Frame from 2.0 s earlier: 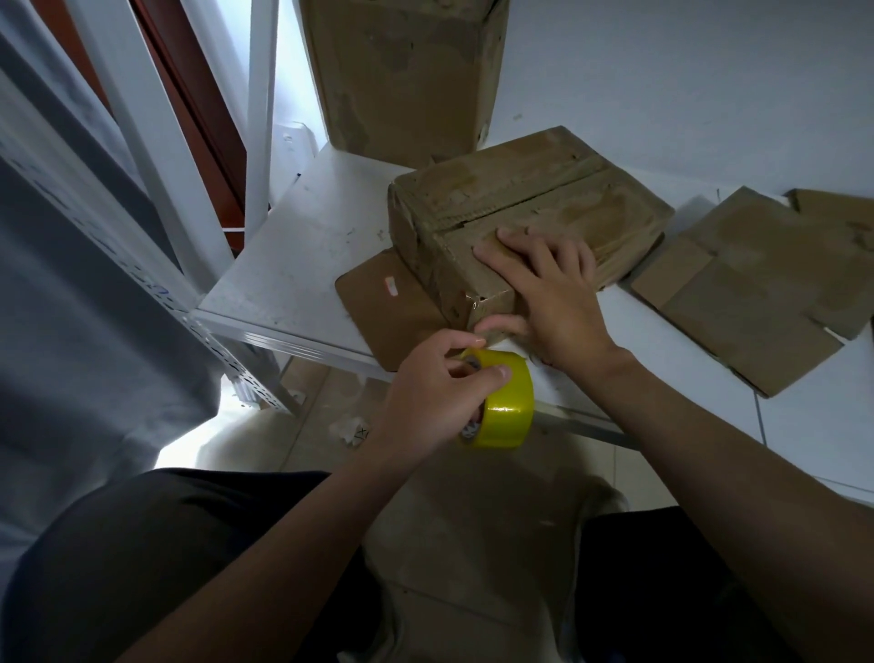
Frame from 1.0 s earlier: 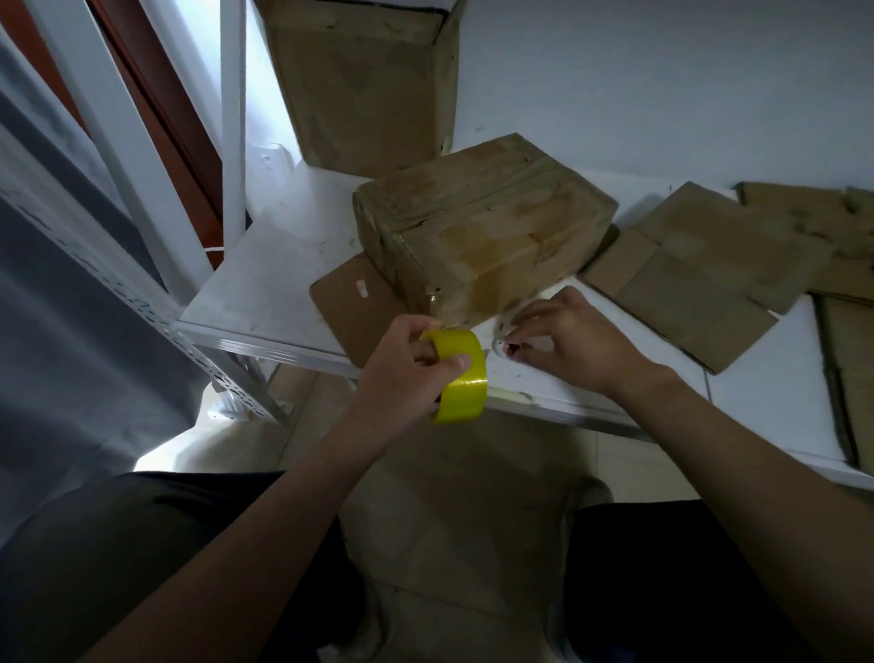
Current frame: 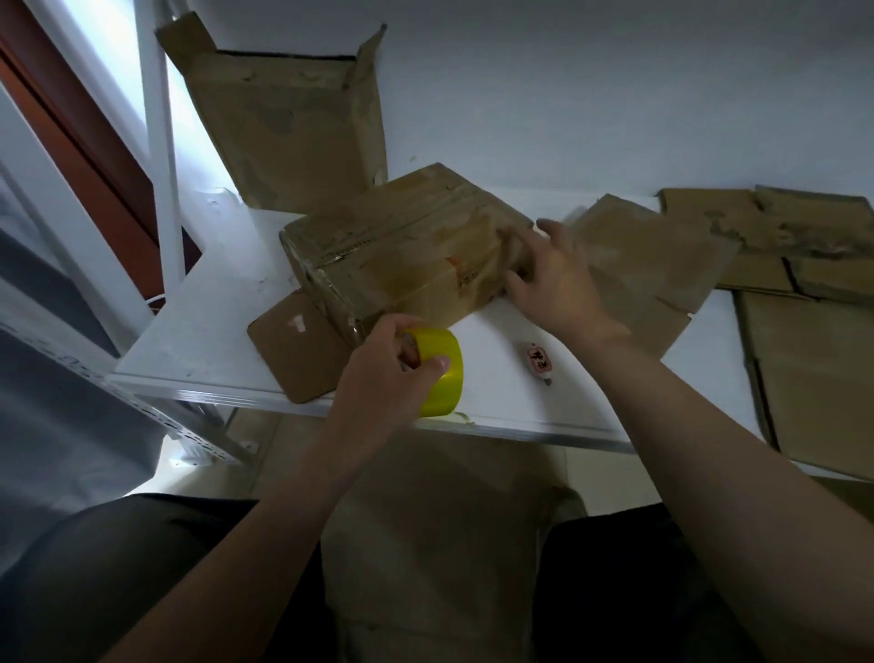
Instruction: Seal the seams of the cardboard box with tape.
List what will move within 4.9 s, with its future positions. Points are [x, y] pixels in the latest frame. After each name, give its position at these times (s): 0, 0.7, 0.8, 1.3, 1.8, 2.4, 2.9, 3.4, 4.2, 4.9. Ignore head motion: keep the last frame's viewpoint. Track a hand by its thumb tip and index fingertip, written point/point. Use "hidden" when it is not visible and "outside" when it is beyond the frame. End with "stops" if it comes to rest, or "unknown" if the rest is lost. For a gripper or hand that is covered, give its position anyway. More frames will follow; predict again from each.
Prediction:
brown cardboard box with taped seams: [403, 257] [303, 284] [281, 292] [281, 295] [285, 306] [359, 339] [365, 290] stops
yellow tape roll: [433, 370] [347, 367] [333, 372] [275, 373] [254, 389] [197, 408] [172, 268] [253, 291] [392, 312] [396, 324]
left hand: [442, 357]/[420, 320] [364, 354]/[334, 327] [348, 353]/[312, 335] [302, 361]/[262, 349] [282, 363]/[244, 349] [228, 346]/[199, 327] [215, 250]/[178, 214] [309, 246]/[286, 218] [377, 266]/[381, 255] [336, 264]/[341, 259]
right hand: [509, 279]/[508, 231] [439, 305]/[415, 289] [425, 314]/[399, 306] [358, 257]/[361, 227] [349, 265]/[349, 245] [381, 355]/[410, 312] [379, 317]/[410, 268] [280, 333]/[326, 207] [407, 346]/[388, 266] [407, 338]/[383, 287]

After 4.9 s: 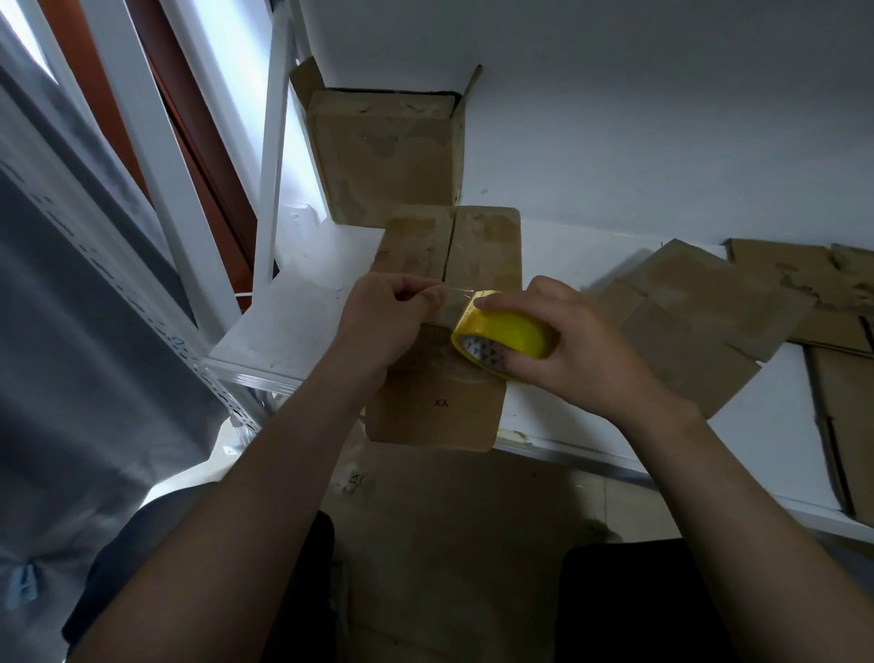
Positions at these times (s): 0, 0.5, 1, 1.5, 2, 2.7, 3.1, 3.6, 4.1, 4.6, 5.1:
yellow tape roll: [501, 336] [597, 343] [584, 345] [539, 341] [526, 341] [525, 312] stops
left hand: [432, 280]/[434, 276] [302, 278]/[300, 279] [319, 300]/[320, 300] [347, 313]/[351, 311] [338, 303]/[322, 286] [446, 324]/[443, 282] [422, 296]/[399, 262] [374, 278]/[374, 271] [458, 328]/[425, 269] [426, 317]/[369, 260] [406, 308]/[368, 308]
right hand: [492, 353]/[478, 304] [575, 363]/[561, 332] [579, 364]/[558, 338] [545, 359]/[521, 340] [529, 362]/[520, 333] [437, 303]/[450, 277] [436, 289]/[460, 261] [493, 291]/[517, 266] [457, 306]/[463, 270] [466, 336]/[479, 283] [461, 332]/[485, 280]

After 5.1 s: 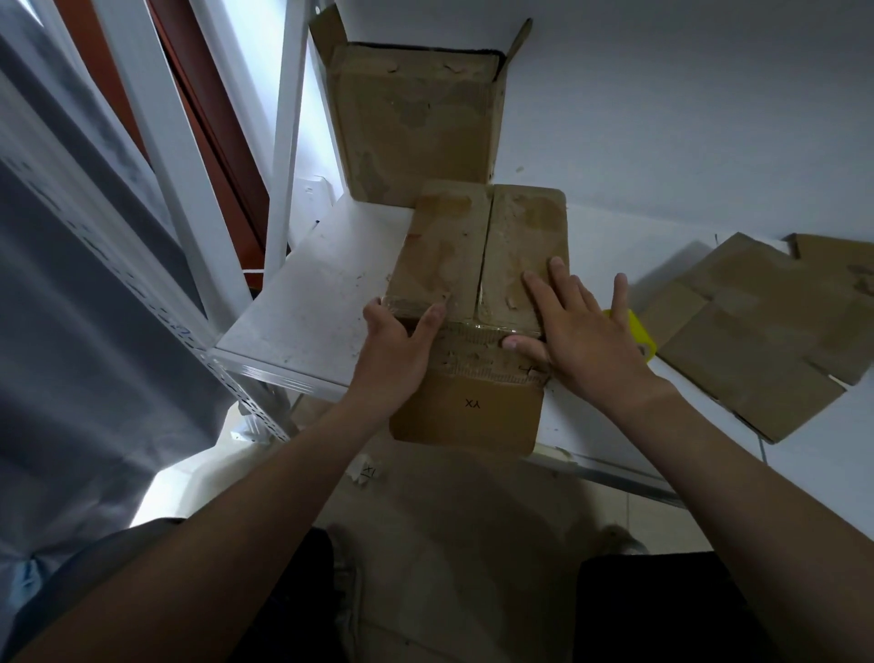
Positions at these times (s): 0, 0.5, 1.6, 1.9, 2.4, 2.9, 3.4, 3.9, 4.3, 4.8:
brown cardboard box with taped seams: [477, 294] [427, 280] [427, 277] [443, 282] [485, 274] [479, 270] stops
yellow tape roll: [638, 338] [536, 357] [537, 374] [523, 400] [473, 397] [462, 411] [512, 420] [530, 426] [498, 411] [472, 411]
small white and red cutter: [650, 404] [650, 404] [650, 404] [650, 404] [650, 404] [650, 404] [629, 398] [607, 392] [480, 328] [439, 320]
left hand: [442, 305]/[396, 302] [474, 335]/[461, 297] [492, 332]/[451, 288] [469, 358]/[448, 324] [411, 338]/[412, 298] [384, 328]/[377, 308] [469, 356]/[452, 363] [467, 363]/[449, 357] [470, 366]/[446, 360] [476, 365]/[475, 380]
right hand: [506, 337]/[532, 275] [489, 326]/[491, 263] [507, 388]/[504, 330] [503, 419]/[491, 357] [458, 418]/[462, 350] [469, 382]/[459, 350] [618, 377]/[626, 366] [596, 397]/[609, 407] [484, 313]/[491, 307] [445, 312]/[453, 309]

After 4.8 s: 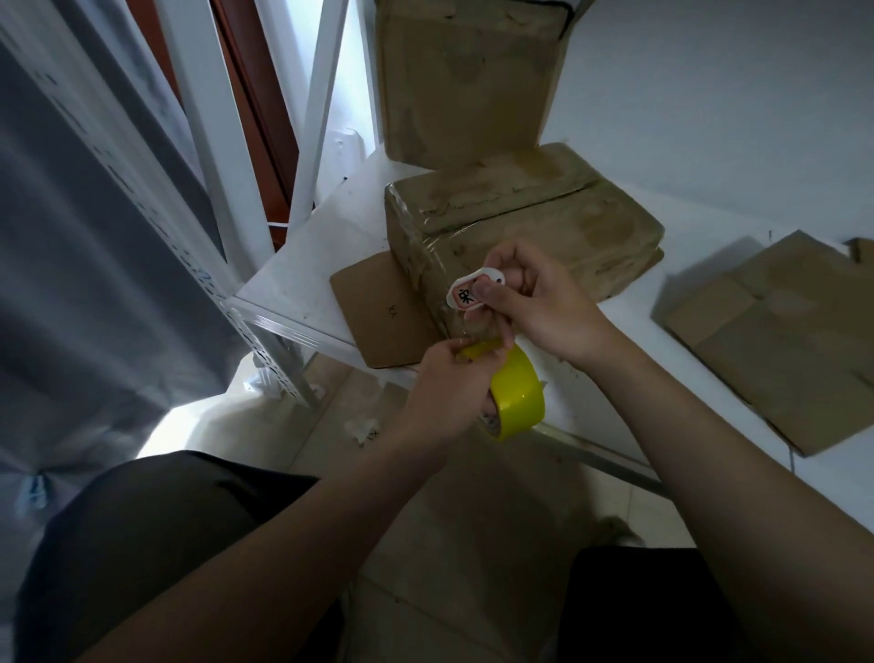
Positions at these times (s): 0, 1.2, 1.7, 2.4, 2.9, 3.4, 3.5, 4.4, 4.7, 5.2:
yellow tape roll: [505, 390] [518, 409] [517, 424] [469, 430] [461, 413] [444, 410] [440, 408] [486, 392] [535, 368] [549, 318]
small white and red cutter: [472, 290] [498, 336] [551, 325] [610, 395] stops
left hand: [503, 342]/[500, 357] [503, 361]/[494, 355] [512, 374]/[503, 368] [487, 384]/[480, 374] [473, 368]/[468, 355] [454, 367]/[449, 357] [450, 367]/[445, 356] [495, 353]/[488, 331] [541, 341]/[541, 309] [554, 268]/[556, 244]
right hand: [477, 283]/[485, 281] [502, 344]/[483, 327] [548, 338]/[538, 313] [468, 283]/[461, 266] [464, 342]/[463, 264] [436, 315]/[450, 259] [435, 339]/[452, 263] [496, 328]/[492, 300] [581, 278]/[574, 275] [617, 242]/[620, 238]

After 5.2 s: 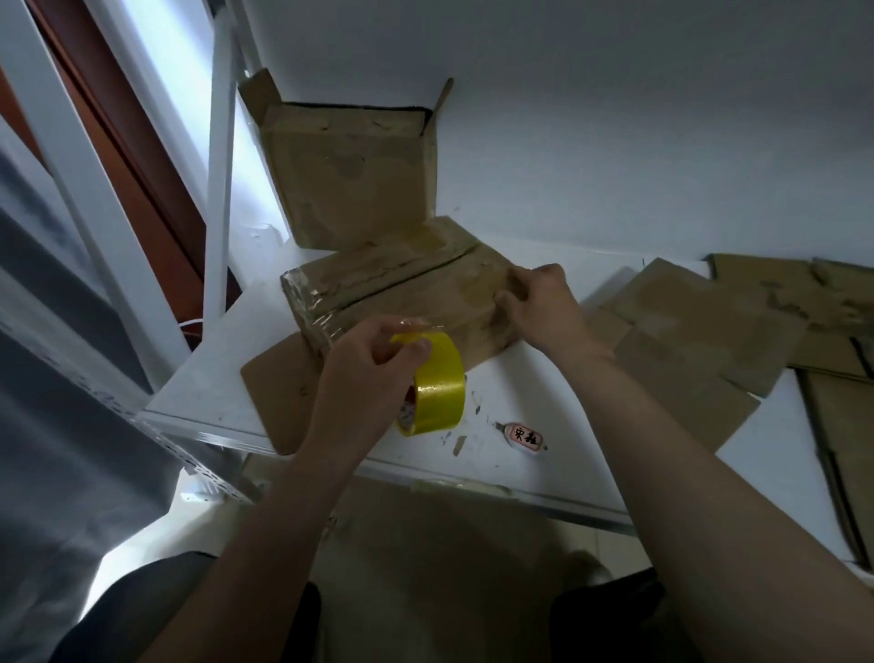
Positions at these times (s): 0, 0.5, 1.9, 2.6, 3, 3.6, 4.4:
yellow tape roll: [430, 384] [439, 377] [475, 379] [482, 387] [484, 388] [492, 381] [622, 454]
left hand: [425, 339]/[425, 317] [432, 344]/[436, 325] [459, 357]/[456, 362] [470, 358]/[469, 361] [491, 370]/[457, 351] [496, 374]/[464, 325] [516, 392]/[516, 376]
right hand: [500, 297]/[504, 292] [468, 300]/[465, 294] [480, 346]/[485, 279] [486, 355]/[481, 352] [488, 346]/[486, 354] [508, 345]/[511, 357] [587, 425]/[584, 426]

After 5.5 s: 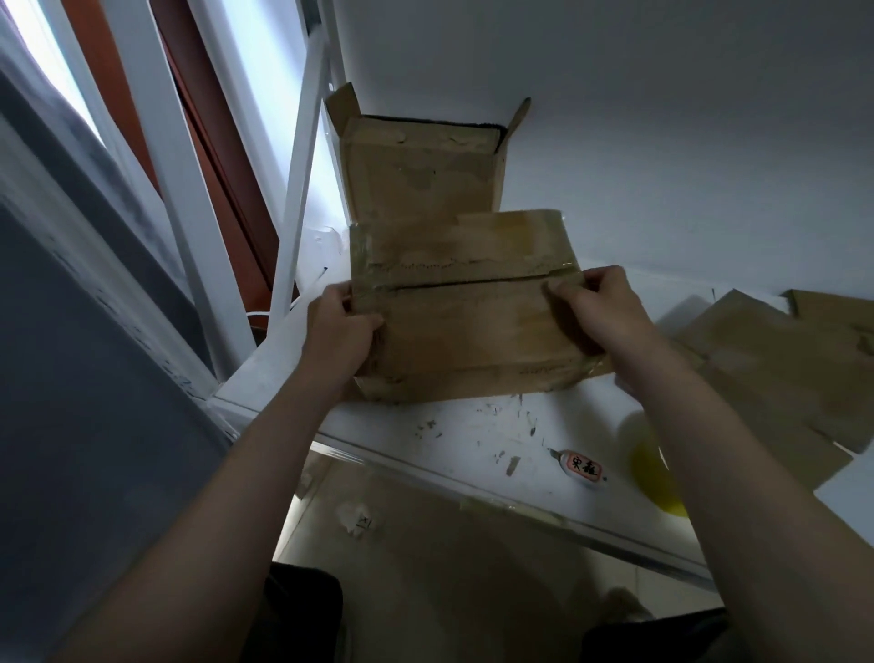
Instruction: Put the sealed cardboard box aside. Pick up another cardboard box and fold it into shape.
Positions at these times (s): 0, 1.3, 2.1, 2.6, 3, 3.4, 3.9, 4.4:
brown cardboard box with taped seams: [467, 308] [409, 308] [381, 272] stops
small foldable cardboard box: [765, 383] [765, 383] [765, 383] [765, 383] [751, 383] [733, 377] [700, 291] [645, 288]
left hand: [373, 317]/[364, 285] [368, 350]/[347, 301] [392, 330]/[375, 277] [500, 406]/[494, 336] [680, 479]/[673, 411] [695, 429]/[691, 371] [698, 299]/[693, 281] [642, 275]/[641, 288]
right hand: [554, 276]/[575, 281] [498, 350]/[507, 322] [434, 335]/[447, 281] [580, 422]/[588, 357] [811, 501]/[810, 472] [842, 399]/[845, 397] [778, 309]/[780, 285] [719, 309]/[711, 292]

